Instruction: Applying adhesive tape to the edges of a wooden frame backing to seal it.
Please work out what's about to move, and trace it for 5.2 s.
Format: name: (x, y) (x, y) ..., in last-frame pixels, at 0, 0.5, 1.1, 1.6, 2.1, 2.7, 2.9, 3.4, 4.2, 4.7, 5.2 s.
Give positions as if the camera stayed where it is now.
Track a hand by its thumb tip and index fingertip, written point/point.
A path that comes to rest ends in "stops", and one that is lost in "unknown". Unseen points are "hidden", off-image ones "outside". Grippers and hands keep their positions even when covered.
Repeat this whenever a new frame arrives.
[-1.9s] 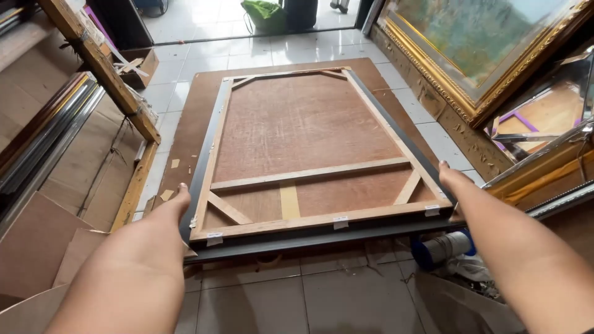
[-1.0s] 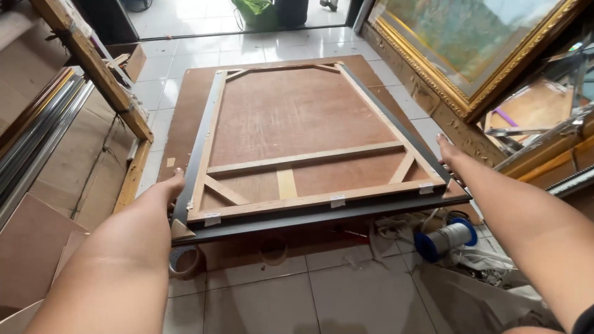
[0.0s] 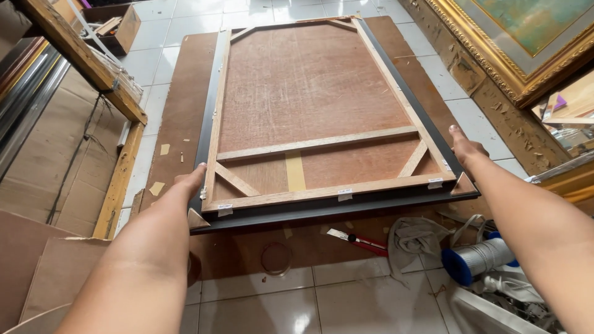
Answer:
brown packing tape roll: (193, 269) (193, 269) (193, 269) (193, 269) (193, 269) (177, 274) (171, 267) (275, 174) (296, 193) (284, 191) (301, 200)
left hand: (210, 163)/(183, 184) (222, 173)/(197, 188) (181, 182)/(197, 188) (207, 211)/(202, 202) (122, 281)/(118, 278) (103, 294)/(102, 291) (126, 275)/(124, 268) (261, 206)/(261, 184) (312, 223)/(296, 216) (294, 224)/(277, 220) (305, 231)/(291, 223)
right hand: (453, 126)/(454, 152) (431, 138)/(440, 156) (437, 139)/(441, 153) (381, 157)/(387, 157) (213, 226)/(210, 221) (185, 307)/(185, 288) (170, 280)/(179, 274) (285, 159)/(284, 170) (310, 219)/(303, 174) (297, 214)/(293, 169) (317, 192)/(308, 182)

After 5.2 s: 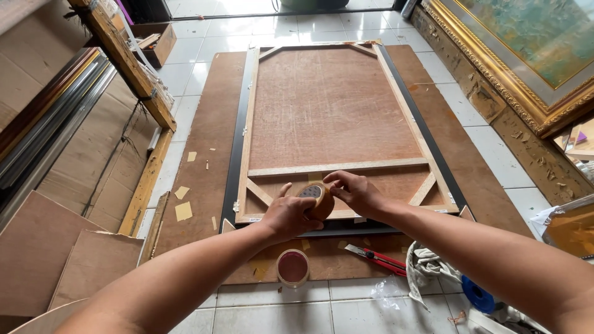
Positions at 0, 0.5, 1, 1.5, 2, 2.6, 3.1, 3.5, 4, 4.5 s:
brown packing tape roll: (316, 199) (309, 204) (305, 198) (301, 206) (265, 219) (280, 221) (290, 225) stops
strip of brown tape: hidden (330, 196) (329, 194) (337, 200) (365, 210) (373, 212) (379, 213) (379, 212) (374, 215) (373, 216)
left hand: (319, 226)/(306, 216) (319, 220)/(306, 212) (311, 214)/(306, 195) (300, 220)/(303, 203) (265, 232)/(266, 211) (291, 239)/(280, 223) (304, 242)/(304, 213) (307, 244)/(302, 215) (307, 245)/(301, 217) (301, 248)/(297, 213)
right hand: (332, 190)/(324, 180) (341, 190)/(336, 191) (340, 188)/(341, 190) (355, 196)/(356, 197) (457, 197)/(457, 198) (458, 211)/(461, 201) (464, 210)/(473, 197) (464, 209)/(472, 198) (460, 206)/(466, 194) (460, 210)/(458, 209)

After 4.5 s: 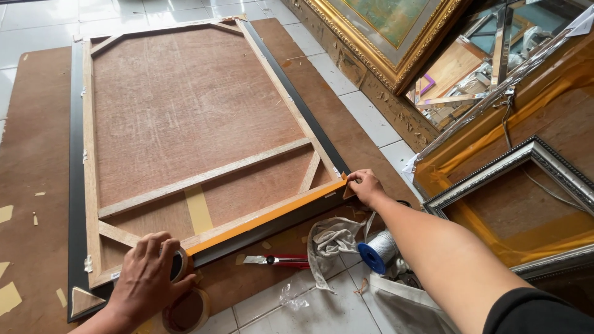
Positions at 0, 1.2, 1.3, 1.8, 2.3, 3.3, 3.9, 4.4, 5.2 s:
brown packing tape roll: (175, 265) (39, 309) (28, 314) (23, 304) (29, 301) (45, 289) (46, 290) (39, 290) outside
strip of brown tape: (269, 217) (234, 228) (233, 227) (222, 225) (223, 225) (259, 210) (270, 208) (256, 208) (246, 225)
left hand: (196, 283)/(179, 247) outside/(38, 326) outside/(28, 330) (62, 313)/(53, 311) (66, 311)/(60, 304) (75, 303)/(69, 296) (69, 301)/(74, 296) (76, 300)/(71, 289) (225, 279)/(233, 248)
right hand: (349, 182)/(347, 182) (355, 190)/(342, 170) (347, 179)/(346, 167) (224, 171)/(221, 166) (136, 231)/(130, 227) (123, 274)/(107, 257) (103, 287)/(91, 262) (145, 268)/(113, 259) (293, 285)/(295, 265)

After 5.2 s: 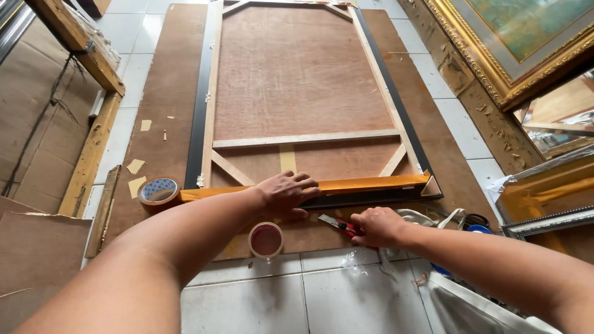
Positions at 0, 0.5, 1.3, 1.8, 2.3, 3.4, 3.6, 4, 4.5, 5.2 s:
brown packing tape roll: (160, 195) (160, 195) (162, 190) (158, 192) hidden (130, 204) stops
red utility knife: (343, 226) (300, 204) (181, 227) (180, 217) (204, 232) (209, 235) (209, 234) (205, 235) (220, 231) (220, 231)
strip of brown tape: (325, 186) (325, 186) (325, 186) (325, 186) (325, 186) (322, 185) (322, 184) (321, 185) (340, 180) (336, 180)
left hand: (302, 217)/(315, 194) (229, 200)/(228, 160) (172, 208)/(171, 174) (167, 214)/(168, 177) (169, 209)/(165, 180) (196, 188)/(196, 189) (197, 187)/(197, 189) (199, 187)/(194, 185) (203, 186)/(201, 186) (211, 186)/(205, 185)
right hand: (353, 243)/(359, 228) (304, 217)/(305, 204) (176, 225)/(179, 234) (175, 211)/(178, 220) (213, 241)/(216, 233) (227, 237)/(222, 220) (224, 238)/(221, 220) (218, 233)/(217, 221) (208, 186)/(210, 184) (205, 188)/(208, 187)

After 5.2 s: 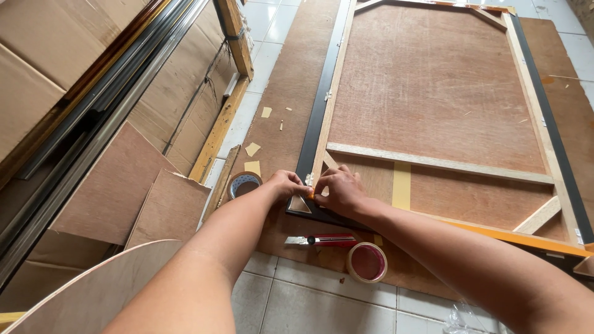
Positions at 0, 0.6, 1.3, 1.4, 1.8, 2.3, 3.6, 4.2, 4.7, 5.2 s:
strip of brown tape: (455, 225) (462, 229) (445, 232) (446, 235) (458, 236) (487, 242) (499, 252) (416, 226) (449, 232) (453, 234)
left hand: (312, 192)/(305, 189) (311, 199)/(299, 192) (366, 213)/(366, 199) (386, 224)/(386, 205) (456, 240)/(451, 216) (483, 251)/(469, 238) (493, 266)/(472, 252) (449, 218)/(453, 200) (299, 194)/(313, 187) (321, 202)/(320, 199)
right hand: (314, 198)/(317, 197) (359, 189)/(358, 182) outside outside outside outside (559, 253)/(567, 254) outside/(590, 250) (589, 269)/(573, 251) (584, 257)/(584, 258)

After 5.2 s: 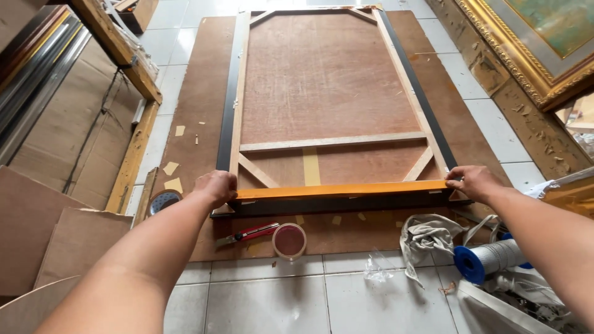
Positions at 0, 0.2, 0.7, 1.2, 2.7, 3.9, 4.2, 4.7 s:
off-white cloth rag: (429, 238) (429, 238) (429, 238) (413, 241) (260, 205) (344, 199) (429, 194) (337, 195)
left hand: (235, 195)/(234, 193) (233, 194)/(232, 193) (230, 198)/(220, 193) (225, 185)/(217, 189) (243, 207)/(253, 185) (318, 220)/(328, 188) (316, 217)/(328, 189) (311, 208)/(318, 193)
right hand: (444, 183)/(446, 184) (443, 180)/(443, 179) (438, 180)/(442, 173) (408, 244)/(413, 230) (264, 207)/(251, 203) (355, 210)/(338, 191) (439, 210)/(424, 193) (342, 204)/(322, 199)

